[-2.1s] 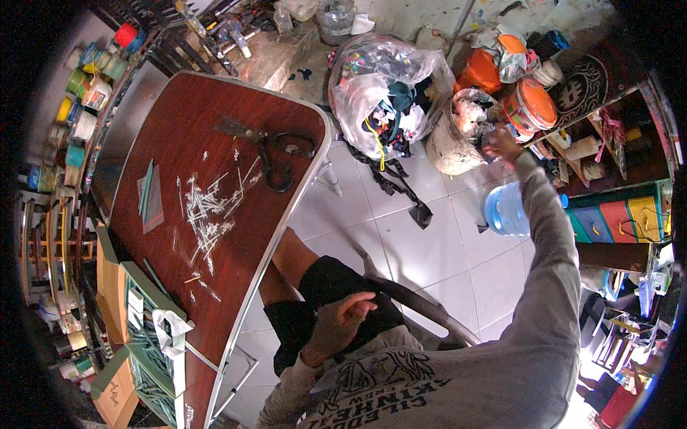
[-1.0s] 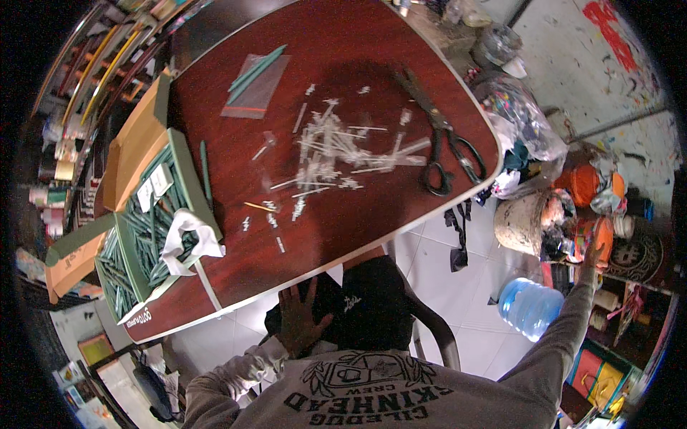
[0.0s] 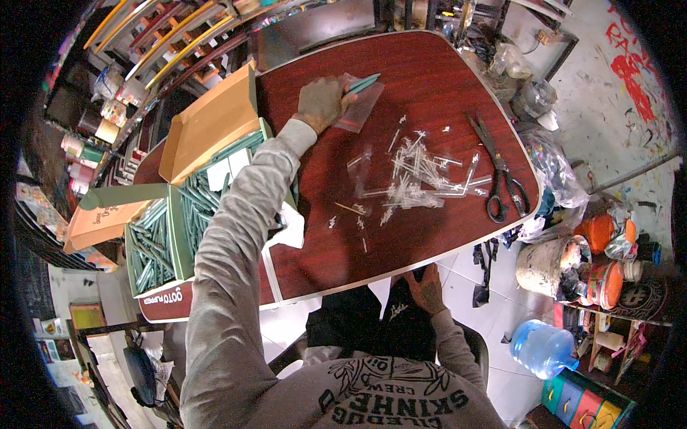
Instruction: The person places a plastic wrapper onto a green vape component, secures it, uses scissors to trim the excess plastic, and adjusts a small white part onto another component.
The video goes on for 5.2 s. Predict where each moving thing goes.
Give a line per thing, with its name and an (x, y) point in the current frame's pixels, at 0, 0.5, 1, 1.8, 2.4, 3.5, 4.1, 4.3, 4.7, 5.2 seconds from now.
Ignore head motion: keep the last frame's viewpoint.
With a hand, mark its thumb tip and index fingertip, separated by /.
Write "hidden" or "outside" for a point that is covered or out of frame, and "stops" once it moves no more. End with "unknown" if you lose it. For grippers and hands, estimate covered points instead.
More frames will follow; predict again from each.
green pen: (359, 87) (374, 191) (366, 331) (316, 244) (354, 250) (343, 255) stops
white cloth: (288, 226) (288, 226) (288, 226) (288, 226) (288, 226) (288, 226) (280, 184) (270, 189) (275, 200) (290, 215)
clear plastic strip with white lettering: hidden hidden hidden hidden hidden (307, 159) (224, 151) (242, 153) (252, 143) (257, 154)
left hand: (352, 97)/(343, 92) (347, 198)/(352, 183) (333, 342)/(361, 317) (300, 256)/(304, 250) (337, 267)/(344, 246) (291, 197)/(296, 188) (237, 177)/(243, 167) (249, 181)/(254, 178) (265, 186)/(263, 175) (269, 186)/(271, 180)
right hand: (405, 272)/(426, 256) (441, 269)/(459, 225) (392, 349)/(411, 324) (413, 212)/(419, 205) (409, 172)/(410, 157) (319, 154)/(315, 144) (301, 154)/(303, 147) (285, 140)/(286, 134) (279, 177)/(280, 172) (284, 175)/(295, 186)

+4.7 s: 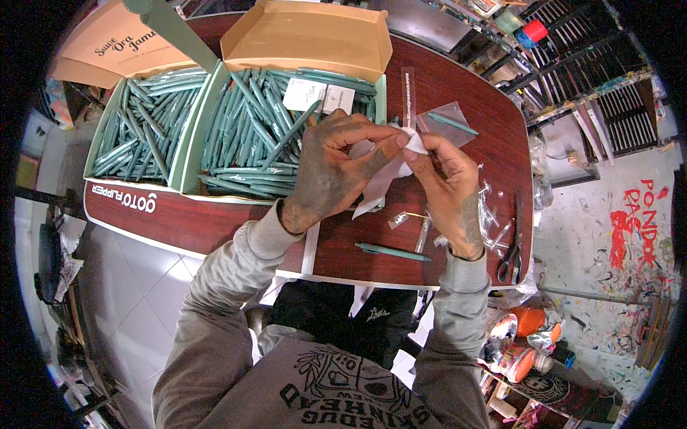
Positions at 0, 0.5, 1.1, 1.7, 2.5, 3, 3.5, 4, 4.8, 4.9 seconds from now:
white cloth: (386, 172) (402, 199) (412, 165) (412, 115) (367, 135) stops
clear plastic strip with white lettering: (409, 103) (409, 118) (432, 137) (400, 174) (499, 62) (495, 50) (526, 44) (522, 49) (513, 59) (510, 58)
left hand: (397, 154)/(397, 140) (408, 160)/(404, 153) (396, 174)/(392, 162) (380, 191)/(356, 189) outside (522, 18)/(514, 5) (522, 47)/(514, 39) (501, 45)/(498, 35) (509, 59)/(503, 50) (501, 58)/(497, 49)
right hand: (409, 155)/(407, 149) (427, 161)/(417, 173) (417, 156)/(412, 153) (443, 107)/(435, 101) (527, 47)/(513, 33) (525, 46)/(519, 27) (542, 59)/(528, 45) (547, 72)/(535, 53) (521, 79)/(514, 62) (519, 78)/(516, 63)

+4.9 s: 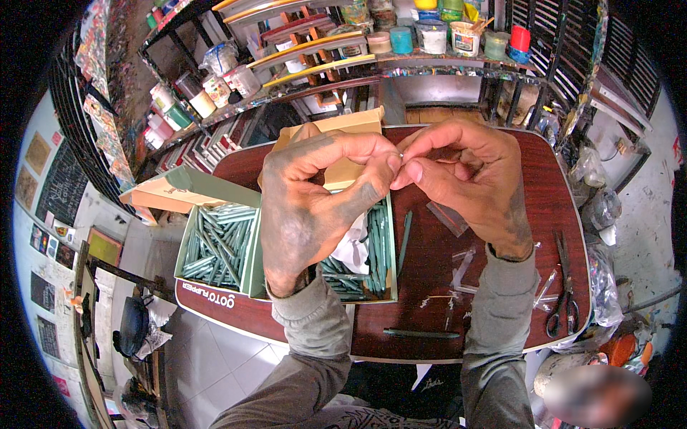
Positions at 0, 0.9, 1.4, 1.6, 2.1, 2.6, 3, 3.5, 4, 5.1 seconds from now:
clear plastic strip with white lettering: (400, 154) (399, 161) (391, 147) (391, 147) (403, 136) (402, 127) (404, 127) (405, 129) (401, 162) (398, 154)
left hand: (389, 162)/(387, 154) (386, 167)/(386, 155) (380, 159)/(368, 138) (383, 161)/(368, 139) (390, 152)/(375, 132) (385, 142)/(378, 127) (388, 143)/(382, 130) (388, 140)/(382, 130) (386, 168)/(383, 158) (386, 175)/(383, 155)
right hand: (415, 168)/(410, 154) (406, 177)/(423, 145) (403, 175)/(417, 157) (412, 168)/(418, 153) (408, 162)/(425, 135) (406, 158)/(424, 131) (412, 160)/(425, 135) (412, 159)/(429, 131) (405, 184)/(419, 161) (400, 175)/(427, 159)

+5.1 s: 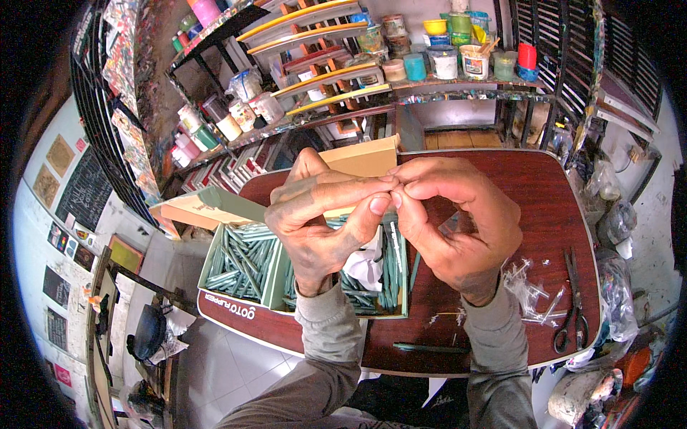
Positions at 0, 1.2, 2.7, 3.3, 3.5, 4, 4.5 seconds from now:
clear plastic strip with white lettering: (394, 182) (401, 177) (416, 189) (409, 159) (411, 161) (397, 177) (412, 163)
left hand: (386, 199)/(381, 183) (390, 196)/(387, 179) (408, 201)/(402, 179) (396, 179)/(390, 164) (399, 187)/(389, 171) (381, 178)/(370, 166) (394, 178)/(378, 148)
right hand: (397, 199)/(415, 186) (399, 194)/(418, 176) (426, 189)/(445, 166) (421, 185)/(417, 162) (422, 181)/(422, 163) (404, 185)/(410, 176) (419, 175)/(428, 162)

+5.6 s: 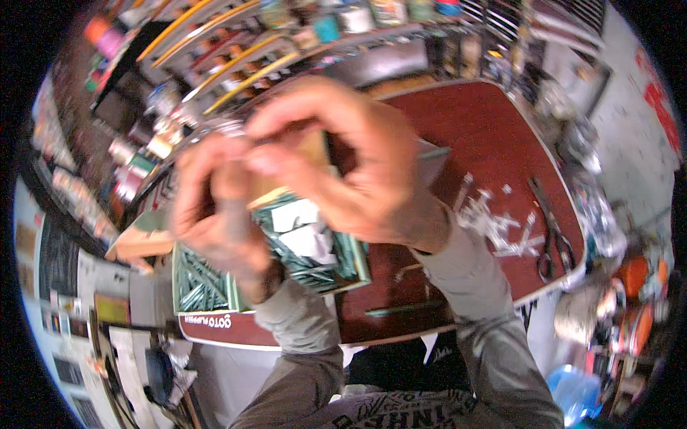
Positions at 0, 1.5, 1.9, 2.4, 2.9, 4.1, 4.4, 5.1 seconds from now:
green pen: (434, 153) (465, 253) (435, 371) (448, 363) (442, 376) (287, 413) (303, 409) (305, 406)
clear plastic strip with white lettering: (236, 133) (536, 217) hidden hidden hidden (362, 395) (339, 394) (316, 376)
left hand: (230, 150)/(229, 148) (415, 272)/(412, 248) (395, 379)/(408, 369) (393, 365)/(415, 335) (417, 400)/(439, 386) (258, 380)/(298, 363) (269, 380)/(313, 368) (266, 376)/(298, 346)
right hand: (270, 153)/(268, 129) (543, 231)/(550, 220) (465, 353)/(472, 349) (500, 375)/(512, 371) (473, 374)/(462, 371) (371, 398)/(360, 383) (349, 407)/(342, 389) (332, 389)/(329, 378)

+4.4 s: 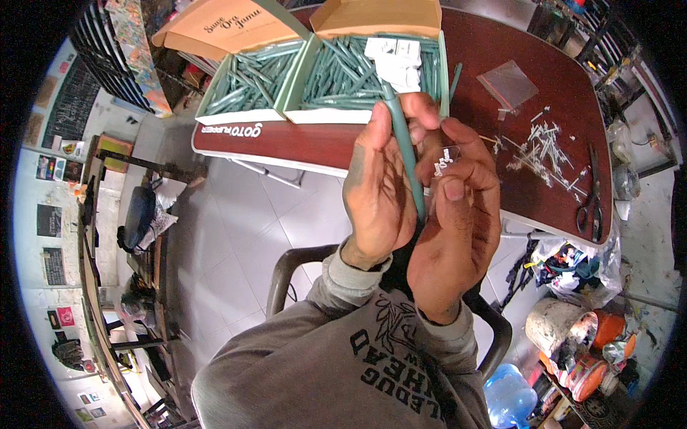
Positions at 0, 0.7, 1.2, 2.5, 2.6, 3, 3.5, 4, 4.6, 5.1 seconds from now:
green pen: (405, 150) (402, 151) (399, 152) (399, 151) (400, 151) (400, 154) (390, 122) (388, 122) (386, 124) (401, 127)
clear plastic strip with white lettering: (443, 162) (407, 144) (402, 141) (401, 144) (402, 144) (403, 143) (402, 148) (403, 150) hidden hidden
left hand: (360, 110)/(432, 110) (335, 129)/(419, 86) (332, 126)/(429, 90) (358, 135)/(433, 104) (355, 138)/(434, 105) (352, 136)/(441, 107) (381, 123)/(442, 107) (381, 148)/(434, 117) (381, 152)/(433, 106) (394, 137)/(448, 105)
right hand: (451, 183)/(445, 162) (422, 168)/(417, 158) (418, 163)/(412, 155) (417, 163)/(415, 155) (419, 164)/(416, 155) (410, 162)/(420, 160) (411, 166)/(413, 159) (407, 160)/(408, 163) (405, 162)/(411, 161) (407, 160)/(422, 162)

